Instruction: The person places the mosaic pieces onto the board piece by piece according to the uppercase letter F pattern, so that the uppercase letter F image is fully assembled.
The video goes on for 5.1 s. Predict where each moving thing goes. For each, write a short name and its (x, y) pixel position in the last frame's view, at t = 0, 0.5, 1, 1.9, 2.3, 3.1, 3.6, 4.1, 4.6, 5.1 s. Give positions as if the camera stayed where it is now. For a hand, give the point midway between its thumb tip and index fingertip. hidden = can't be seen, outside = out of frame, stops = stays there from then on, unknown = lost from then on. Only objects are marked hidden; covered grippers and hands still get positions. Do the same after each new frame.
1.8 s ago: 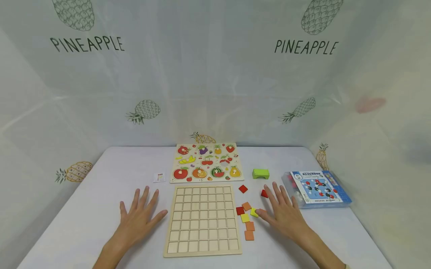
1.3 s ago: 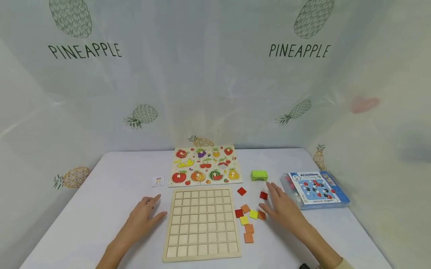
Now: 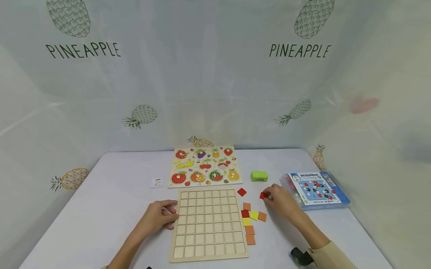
red square tile: (263, 196) (263, 195) (258, 194) (229, 198) (223, 199) (217, 200) stops
right hand: (266, 200) (266, 200) (260, 198) (231, 202) (224, 203) (217, 204) (217, 204) (228, 199) (243, 196) (244, 196)

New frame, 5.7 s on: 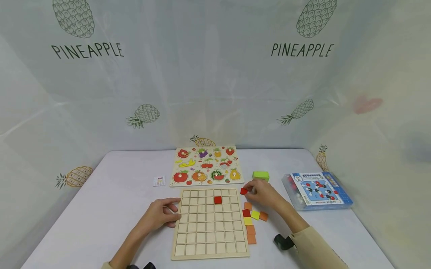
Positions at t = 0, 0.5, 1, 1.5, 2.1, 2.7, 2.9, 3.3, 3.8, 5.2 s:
red square tile: (244, 191) (244, 191) (244, 191) (245, 192) (241, 191) (228, 193) (225, 195) (215, 199) (210, 200) (210, 200)
right hand: (246, 195) (247, 194) (247, 195) (247, 195) (243, 194) (230, 198) (225, 200) (215, 203) (210, 204) (223, 201)

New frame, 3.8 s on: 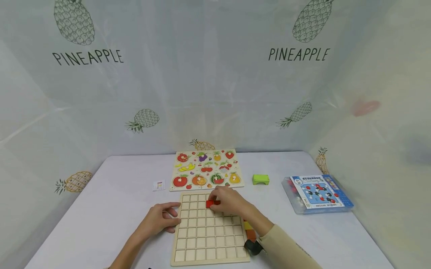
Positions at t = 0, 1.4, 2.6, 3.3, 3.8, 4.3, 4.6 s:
right hand: (210, 208) (223, 205) (248, 221) (252, 220) (253, 221) (253, 221) (249, 216)

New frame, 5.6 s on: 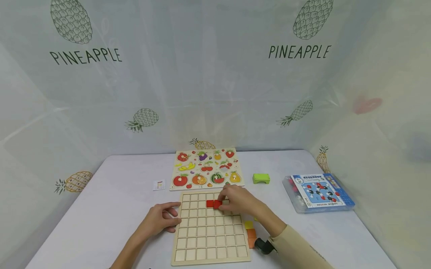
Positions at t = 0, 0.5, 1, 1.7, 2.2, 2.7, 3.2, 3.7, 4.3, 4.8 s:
red square tile: (217, 204) (204, 204) stops
orange square tile: (247, 207) (247, 207) (247, 207) (247, 207) (247, 207) (248, 206) (249, 206) (248, 206) (248, 206) (237, 205)
right hand: (220, 208) (207, 207) (204, 208) (207, 203) (235, 203) (248, 210) (249, 210) (249, 210) (249, 211) (236, 210)

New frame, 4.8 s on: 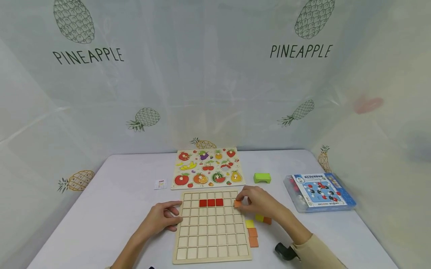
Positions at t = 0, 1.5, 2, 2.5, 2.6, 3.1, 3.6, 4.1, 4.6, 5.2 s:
orange square tile: (238, 204) (204, 211) stops
right hand: (237, 209) (203, 214) (203, 214) (204, 212) (208, 211) (237, 214) (265, 220) (269, 222) (270, 223) (261, 220)

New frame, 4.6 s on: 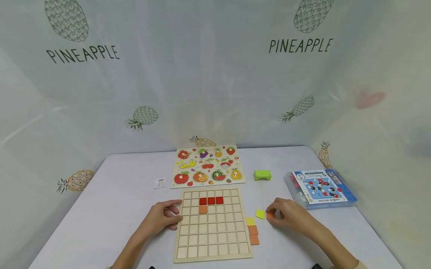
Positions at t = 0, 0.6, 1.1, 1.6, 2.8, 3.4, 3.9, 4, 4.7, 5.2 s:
orange square tile: (269, 216) (260, 214) (248, 213) (230, 215) (204, 218) stops
right hand: (271, 220) (261, 218) (248, 218) (229, 219) (201, 222) (201, 224) (202, 221) (205, 220) (247, 227) (257, 234)

